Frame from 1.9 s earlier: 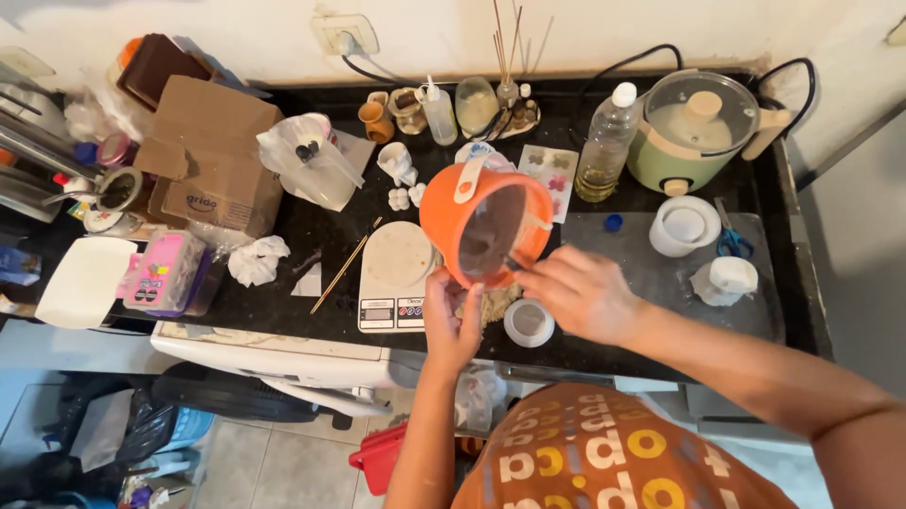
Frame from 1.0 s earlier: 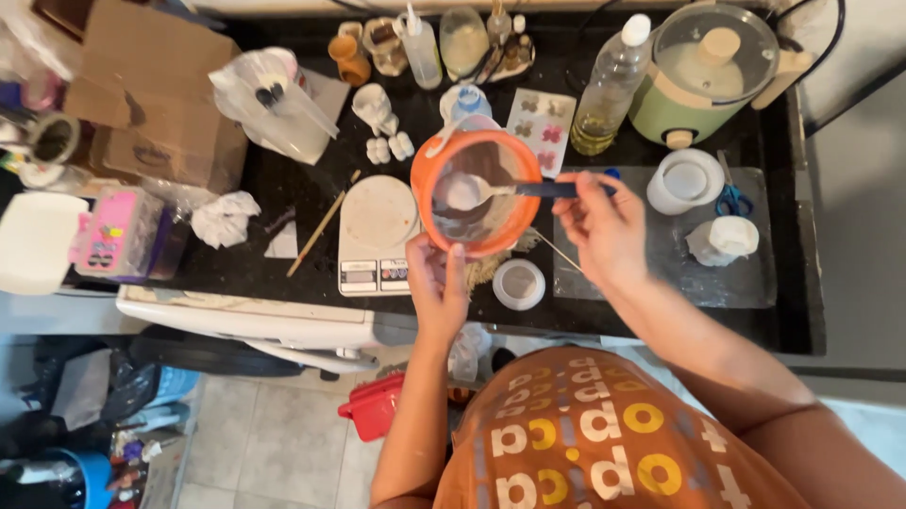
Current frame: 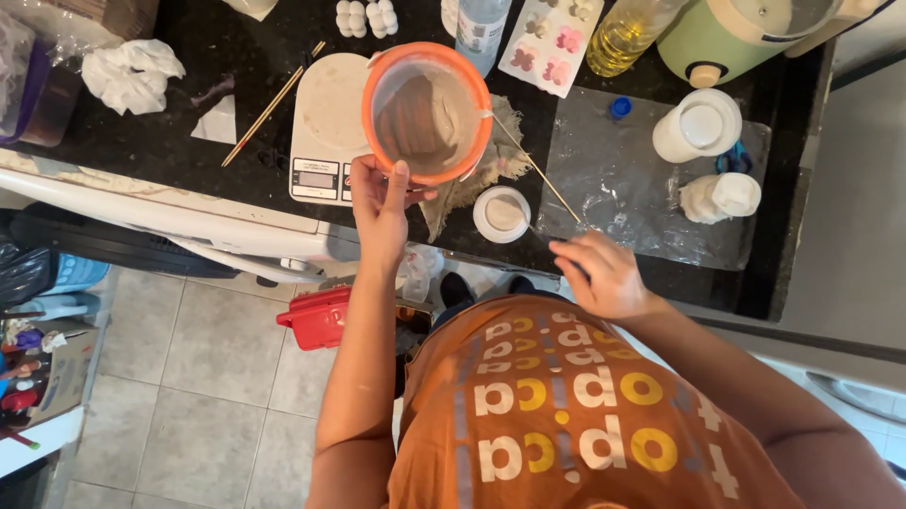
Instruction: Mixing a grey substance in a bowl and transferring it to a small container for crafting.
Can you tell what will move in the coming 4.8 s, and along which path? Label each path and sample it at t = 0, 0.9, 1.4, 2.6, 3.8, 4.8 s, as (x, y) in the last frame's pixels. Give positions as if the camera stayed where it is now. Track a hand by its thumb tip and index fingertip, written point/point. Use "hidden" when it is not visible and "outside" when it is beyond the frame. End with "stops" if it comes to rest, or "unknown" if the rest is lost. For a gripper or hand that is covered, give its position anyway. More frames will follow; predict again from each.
orange plastic bucket: (426, 115) (449, 116) stops
blue-handled spoon: (545, 239) (606, 170) (477, 145) stops
left hand: (396, 164)/(392, 167) (417, 155)/(414, 160) (421, 152)/(421, 160) (509, 235)/(476, 189) (508, 242)/(479, 194) (509, 244)/(480, 202)
right hand: (556, 260)/(549, 250) (670, 167)/(648, 168) (557, 150)/(563, 118) (518, 236)/(519, 175) (522, 240)/(525, 181) (517, 246)/(519, 183)

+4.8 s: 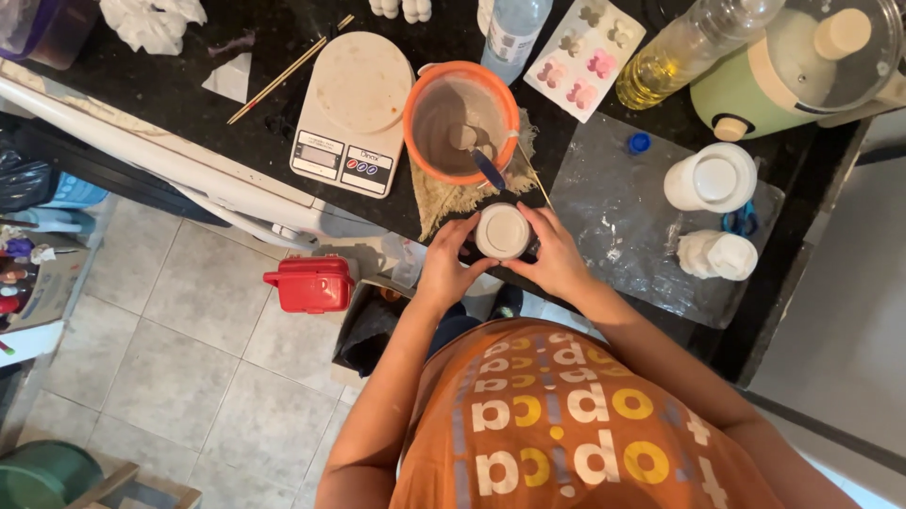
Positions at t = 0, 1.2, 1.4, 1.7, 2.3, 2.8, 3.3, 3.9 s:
left hand: (495, 262)/(475, 214) (475, 257)/(472, 219) (495, 264)/(479, 220) (489, 265)/(473, 217) (492, 262)/(470, 223) (492, 262)/(470, 225) (458, 255)/(462, 231) (454, 245)/(466, 222)
right hand: (504, 264)/(518, 203) (518, 273)/(539, 217) (509, 264)/(526, 205) (515, 269)/(529, 209) (550, 226)/(549, 193) (552, 219)/(541, 198) (561, 220)/(545, 201) (557, 229)/(542, 208)

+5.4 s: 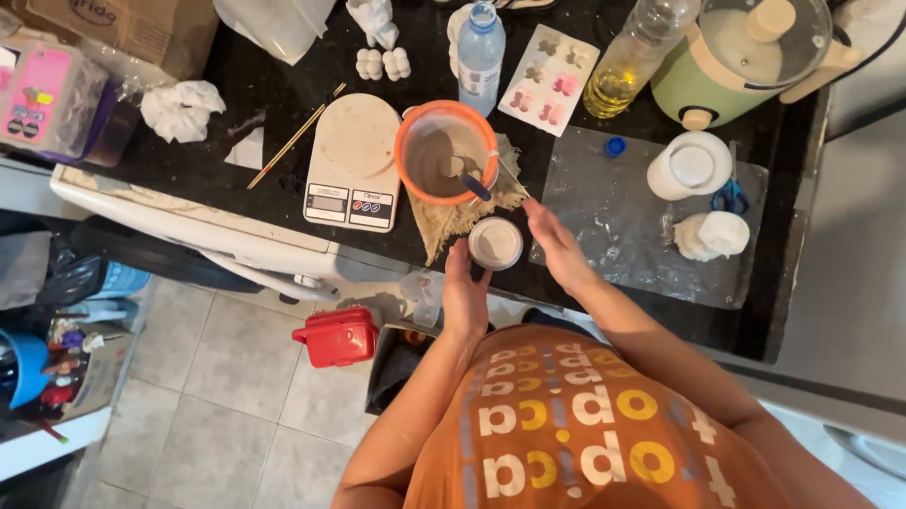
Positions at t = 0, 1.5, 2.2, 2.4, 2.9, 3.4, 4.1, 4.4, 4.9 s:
right hand: (533, 219)/(527, 200) (522, 210)/(508, 199) (515, 208)/(507, 197) (530, 217)/(521, 210) (530, 212)/(518, 196) (521, 212)/(508, 203) (520, 212)/(516, 196) (531, 215)/(520, 204) (536, 227)/(531, 209)

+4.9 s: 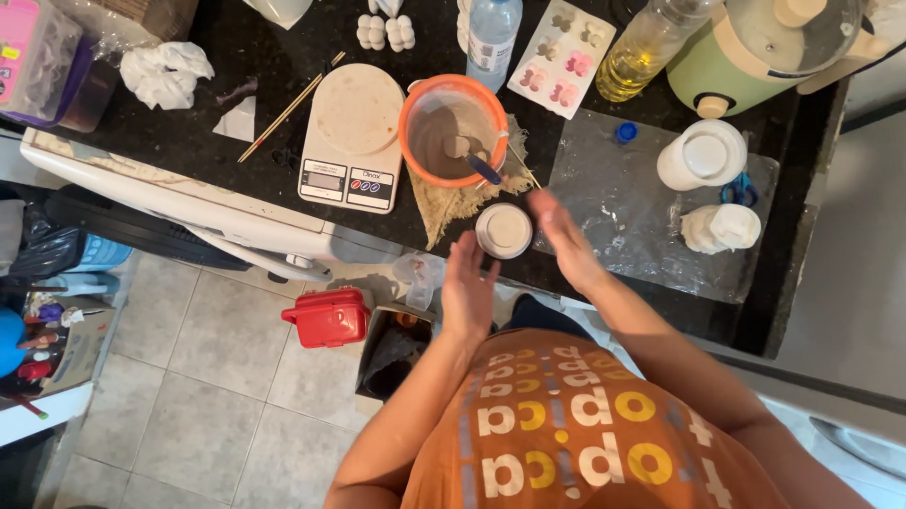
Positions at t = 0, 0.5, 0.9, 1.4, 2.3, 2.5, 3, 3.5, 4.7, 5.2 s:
right hand: (548, 214)/(541, 195) (538, 208)/(525, 195) (537, 209)/(527, 192) (555, 204)/(551, 186) (538, 206)/(523, 192) stops

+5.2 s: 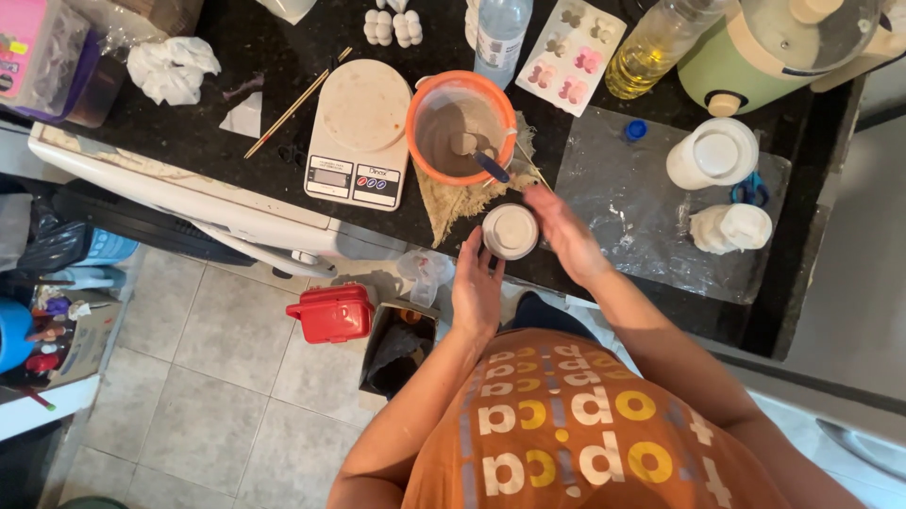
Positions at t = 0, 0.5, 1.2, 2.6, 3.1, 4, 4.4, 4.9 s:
left hand: (465, 244)/(477, 227) (464, 244)/(479, 228) (461, 243)/(477, 226) (462, 244)/(477, 229) (459, 242)/(475, 229) (463, 226)/(480, 214) (460, 228)/(479, 213) (458, 244)/(469, 225)
right hand: (558, 206)/(535, 186) (547, 213)/(522, 193) (544, 214)/(526, 190) (558, 207)/(542, 181) (545, 210)/(527, 184) (551, 216)/(524, 195) (546, 211)/(529, 187) (568, 211)/(556, 186)

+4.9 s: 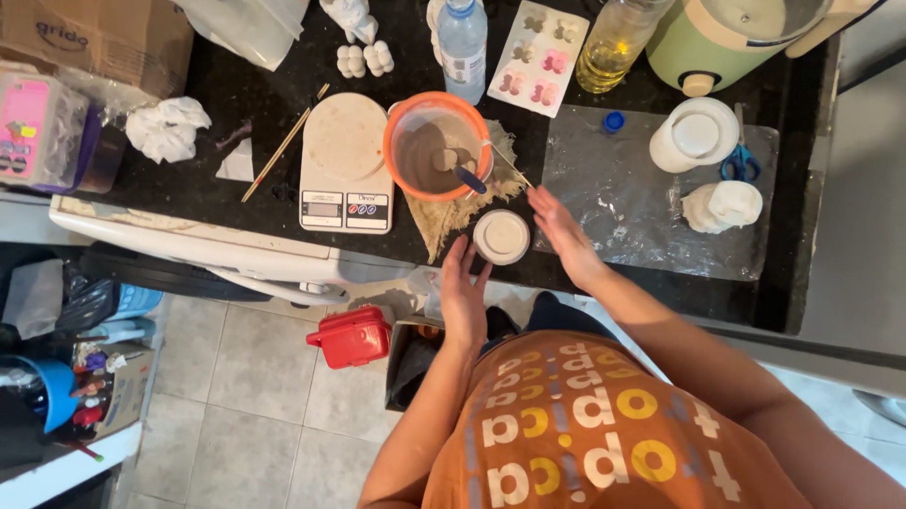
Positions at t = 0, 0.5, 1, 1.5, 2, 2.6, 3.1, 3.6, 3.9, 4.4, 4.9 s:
orange plastic bucket: (437, 147) (437, 147) (437, 147) (437, 147) (437, 147) (437, 147) (443, 146) (451, 151) (434, 149) (405, 130) (364, 109)
blue-handled spoon: (463, 173) (463, 173) (463, 173) (463, 173) (463, 173) (463, 173) (464, 173) (455, 136) (452, 110) (450, 75) (392, 60)
small round white mold: (500, 236) (500, 235) (497, 239) (548, 259) (575, 273) (509, 233) (505, 242) stops
left hand: (451, 258)/(460, 238) (498, 265)/(472, 217) (497, 267)/(469, 221) (532, 326)/(512, 200) (540, 339)/(550, 201) (503, 258)/(483, 216) (397, 189)/(393, 183) (416, 132)/(403, 161) (404, 123)/(379, 159) (376, 126)/(358, 175) (306, 160)/(309, 198)
right hand: (552, 212)/(539, 189) (521, 260)/(517, 209) (517, 261)/(514, 211) (554, 319)/(605, 212) (581, 338)/(653, 220) (539, 245)/(520, 208) (458, 198)/(457, 176) (480, 156)/(469, 148) (463, 154)/(448, 127) (512, 142)/(478, 105) (470, 161)/(409, 104)

